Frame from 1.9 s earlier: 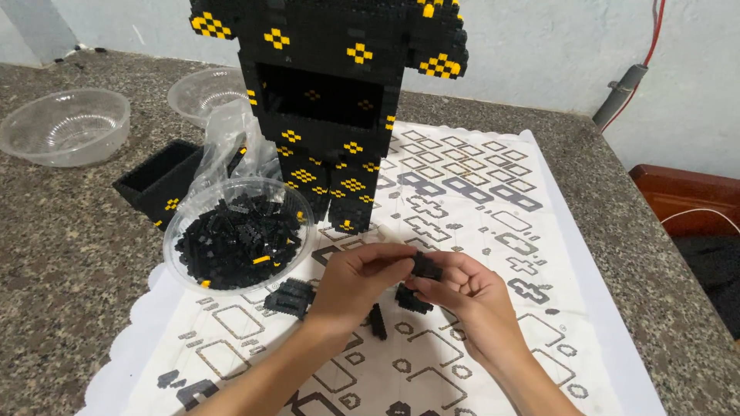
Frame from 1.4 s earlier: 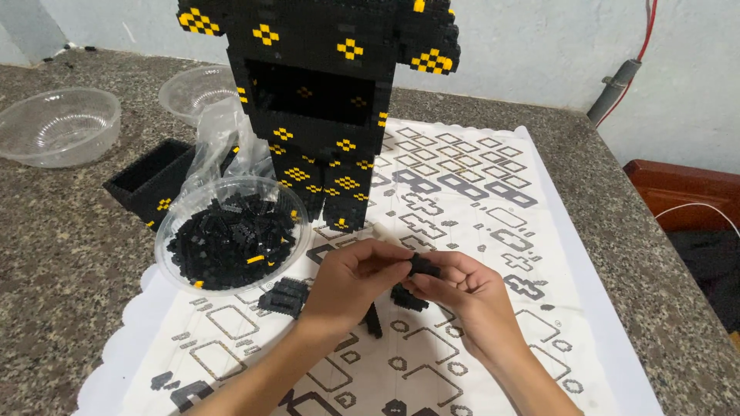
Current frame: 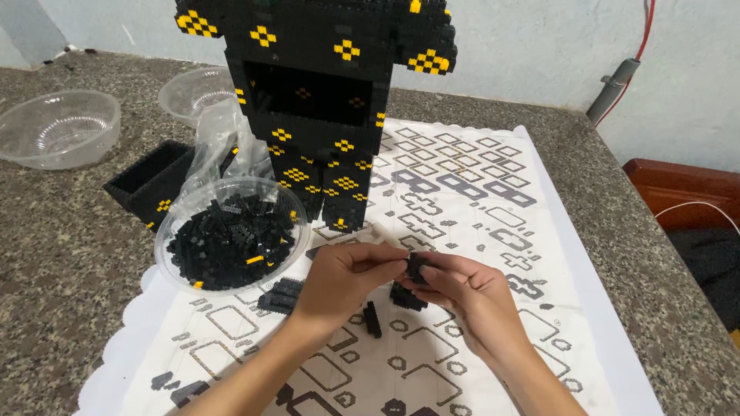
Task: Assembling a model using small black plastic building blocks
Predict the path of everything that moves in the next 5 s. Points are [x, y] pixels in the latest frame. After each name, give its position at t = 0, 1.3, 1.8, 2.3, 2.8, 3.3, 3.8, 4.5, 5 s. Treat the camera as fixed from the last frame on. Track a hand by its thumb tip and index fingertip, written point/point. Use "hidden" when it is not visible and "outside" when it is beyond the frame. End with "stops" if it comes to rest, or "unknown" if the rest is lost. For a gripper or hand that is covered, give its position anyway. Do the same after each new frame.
small black block assembly: [416, 268] [415, 270] [415, 271] [415, 270] [415, 270] [417, 275] [417, 278] [418, 279] [431, 264]
left hand: [402, 269]/[406, 254] [402, 269]/[404, 256] [401, 269]/[404, 258] [401, 267]/[405, 262] [402, 267]/[406, 261] [401, 273]/[404, 259] [403, 276]/[404, 263] [404, 276]/[407, 263] [371, 271]/[371, 242]
right hand: [424, 272]/[412, 255] [424, 274]/[413, 258] [423, 276]/[414, 258] [423, 278]/[413, 259] [422, 276]/[412, 257] [426, 282]/[412, 261] [427, 286]/[411, 263] [428, 289]/[411, 267] [438, 262]/[434, 260]

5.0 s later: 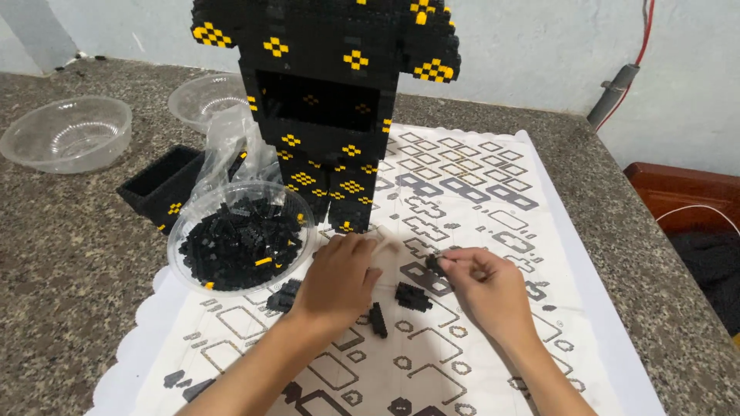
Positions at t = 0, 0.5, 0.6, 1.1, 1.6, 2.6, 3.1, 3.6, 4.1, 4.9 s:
small pale mallet: [377, 246] [404, 262] [411, 242] [417, 246] [409, 259] [412, 244] [415, 252] [412, 258] [411, 248] [410, 251]
left hand: [376, 271]/[376, 244] [385, 278]/[401, 260] [389, 257]/[404, 239] [400, 259]/[410, 245] [400, 266]/[401, 258] [399, 249]/[398, 271] [403, 255]/[391, 285] [395, 262]/[402, 279] [393, 249]/[381, 285] [393, 250]/[380, 288]
right hand: [442, 263]/[439, 261] [440, 280]/[440, 258] [439, 279]/[438, 257] [442, 280]/[441, 259] stops

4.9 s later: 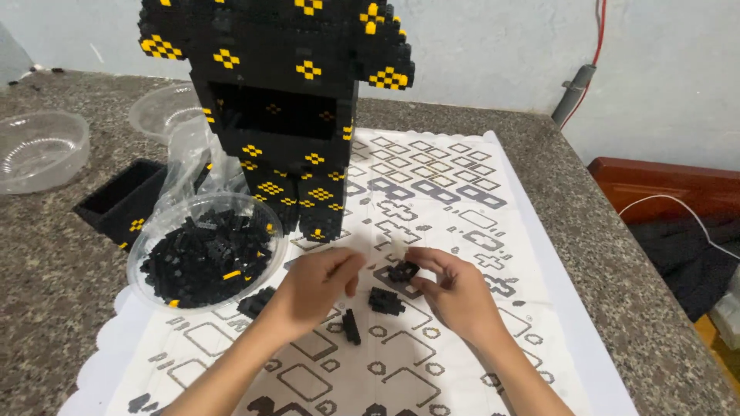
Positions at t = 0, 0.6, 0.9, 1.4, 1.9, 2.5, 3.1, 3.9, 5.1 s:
small black block assembly: [402, 272] [391, 272] [384, 274] [385, 274] [386, 275] [387, 274] [387, 275] [386, 274] hidden
small pale mallet: [375, 257] [353, 252] [339, 271] stops
tiny black brick: hidden hidden hidden hidden hidden hidden hidden [251, 213] [382, 278]
left hand: [359, 256]/[347, 296] [343, 263]/[340, 271] [335, 240]/[356, 250] [248, 217]/[242, 230] [254, 232]/[241, 233] [231, 255]/[245, 235] [246, 222]/[235, 231] [252, 219]/[252, 213] [386, 283]/[379, 274]
right hand: [415, 279]/[406, 255] [403, 283]/[393, 258] [394, 282]/[388, 261] [396, 284]/[392, 261] [398, 288]/[394, 261] [397, 287]/[393, 260] [397, 287]/[392, 261] [396, 288]/[393, 262] [391, 285]/[388, 275]

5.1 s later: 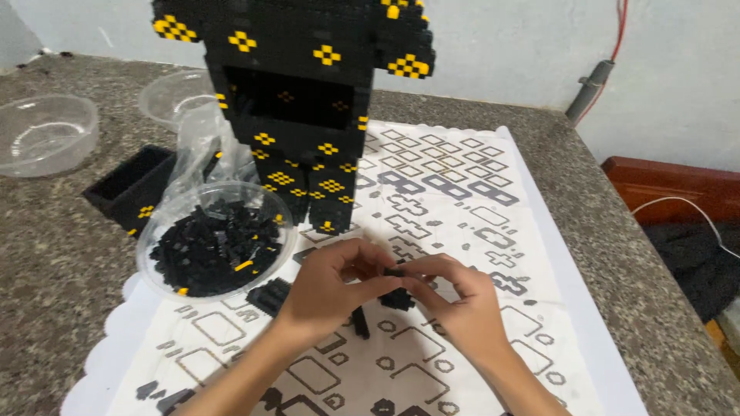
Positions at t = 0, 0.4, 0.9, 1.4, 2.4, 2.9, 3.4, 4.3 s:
tiny black brick: [395, 273] [391, 274] [401, 263] [422, 250] [420, 249] [418, 250] [416, 255] [410, 254]
tiny black brick: hidden hidden hidden hidden hidden hidden [302, 194] [378, 246]
left hand: [400, 278]/[392, 269] [400, 283]/[390, 269] [386, 287]/[396, 265] [251, 239]/[255, 214] [253, 230]/[255, 232] [244, 236]/[264, 224] [291, 202]/[302, 190] [373, 258]/[379, 242]
right hand: [405, 280]/[401, 270] [404, 282]/[399, 276] [417, 274]/[412, 257] [433, 255]/[426, 247] [429, 258]/[421, 250] [426, 259]/[418, 251] [423, 262]/[417, 254] [416, 267]/[407, 249]

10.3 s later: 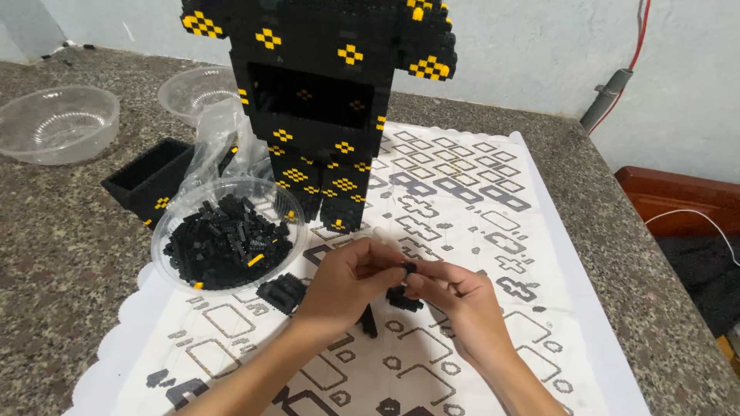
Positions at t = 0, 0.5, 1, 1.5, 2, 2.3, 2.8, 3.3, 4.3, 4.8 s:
small pale mallet: hidden hidden hidden [375, 247] [393, 244] [405, 255] [404, 254] [412, 263] hidden hidden
tiny black brick: [409, 268] [413, 270] [415, 269] [448, 261] [443, 265] [441, 267] [439, 267] [434, 269] [411, 267] [416, 278]
tiny black brick: [408, 267] [412, 270] [412, 268] [448, 261] [443, 265] [441, 267] [439, 267] [434, 269] hidden hidden
left hand: [401, 272]/[402, 264] [417, 274]/[408, 271] [416, 276]/[406, 269] [369, 270]/[373, 254] [378, 256]/[390, 239] [387, 269]/[398, 255] [386, 268]/[396, 255] [392, 273]/[404, 253] [409, 268]/[411, 261] [410, 279]/[421, 275]
right hand: [410, 281]/[404, 268] [419, 276]/[413, 267] [422, 278]/[415, 268] [448, 264]/[446, 260] [444, 280]/[450, 251] [438, 277]/[444, 249] [439, 275]/[438, 253] [433, 277]/[437, 253] [411, 285]/[409, 268] [412, 296]/[415, 276]

